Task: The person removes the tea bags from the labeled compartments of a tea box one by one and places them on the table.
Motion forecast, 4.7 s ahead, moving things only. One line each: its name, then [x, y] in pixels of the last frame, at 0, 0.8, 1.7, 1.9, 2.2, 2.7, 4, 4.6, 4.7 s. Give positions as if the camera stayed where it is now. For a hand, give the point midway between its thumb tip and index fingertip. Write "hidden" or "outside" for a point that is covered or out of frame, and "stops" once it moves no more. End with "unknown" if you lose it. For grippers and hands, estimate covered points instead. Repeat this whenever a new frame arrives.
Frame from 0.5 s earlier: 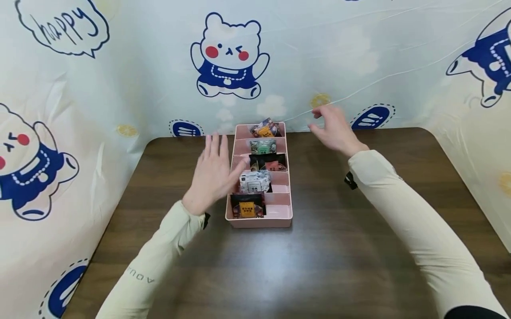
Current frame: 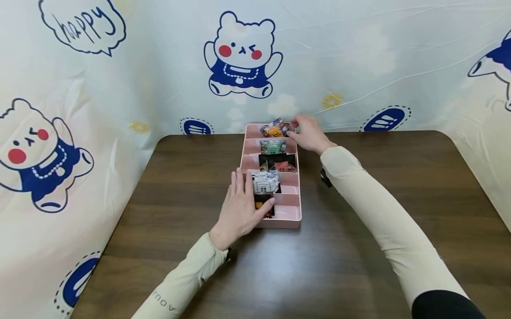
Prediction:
tea bag with orange label: [275, 130] [273, 130] [272, 132] [274, 132] [276, 132] [277, 132] [300, 113] [319, 130] [319, 137]
right hand: [283, 128] [273, 121] [273, 125] [275, 127] [276, 130] [278, 131] [302, 104] [320, 119] [320, 126]

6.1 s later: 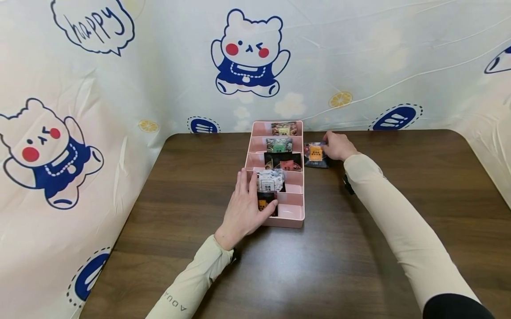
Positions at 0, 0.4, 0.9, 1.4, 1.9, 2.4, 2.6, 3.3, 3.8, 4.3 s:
right hand: [317, 143] [318, 144] [316, 140] [295, 122] [285, 123] [286, 126] [286, 126] [285, 128] [285, 129] [289, 121]

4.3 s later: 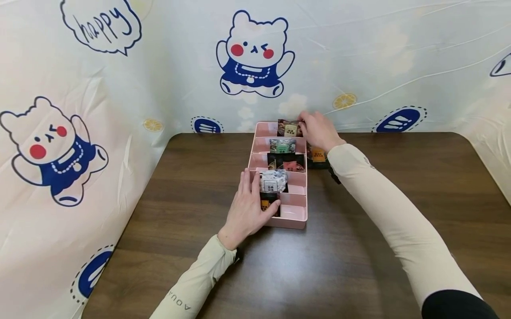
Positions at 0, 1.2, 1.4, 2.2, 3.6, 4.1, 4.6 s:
tea bag with cream label: [290, 128] [324, 129] [335, 136] [354, 153] [354, 157] stops
right hand: [292, 122] [327, 116] [338, 121] [356, 140] [358, 147] [359, 145] [353, 140]

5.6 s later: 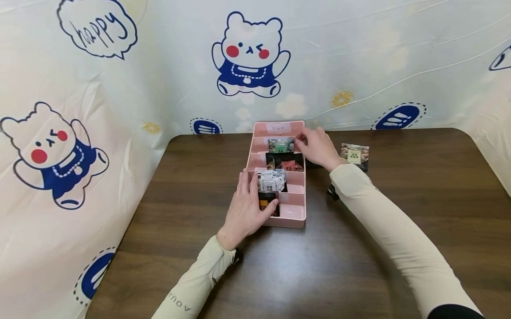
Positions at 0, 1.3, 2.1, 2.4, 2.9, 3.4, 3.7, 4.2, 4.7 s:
tea bag with green label: [281, 145] [280, 146] [279, 146] [280, 147] [284, 145] [289, 134] [298, 132] [327, 129] [359, 140]
right hand: [290, 140] [283, 142] [283, 146] [283, 145] [289, 139] [296, 130] [306, 125] [337, 128] [369, 139]

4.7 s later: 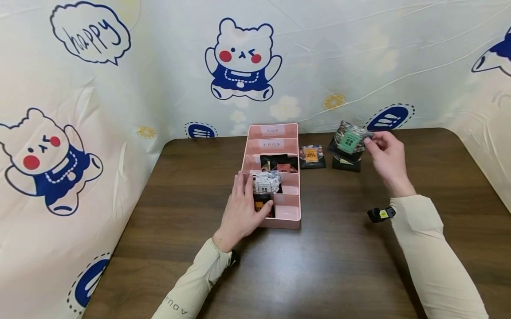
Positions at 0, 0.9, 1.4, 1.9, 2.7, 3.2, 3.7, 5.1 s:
tea bag with green label: [350, 141] [390, 154] [389, 159] [389, 160] stops
right hand: [360, 139] [402, 145] [398, 150] [398, 152] [398, 154] [398, 155] [390, 149] [287, 159]

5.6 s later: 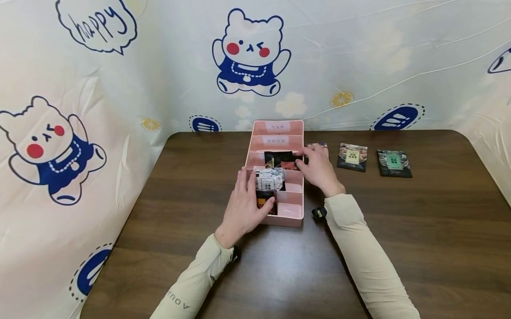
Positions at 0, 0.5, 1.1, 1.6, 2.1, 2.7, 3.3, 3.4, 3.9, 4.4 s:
tea bag with red label: [288, 162] [288, 162] [288, 159] [288, 158] [292, 151] [306, 149] [324, 158] [325, 159] [323, 171] [318, 185]
right hand: [290, 158] [290, 159] [292, 153] [294, 150] [301, 143] [316, 141] [334, 148] [336, 149] [328, 160] [320, 173]

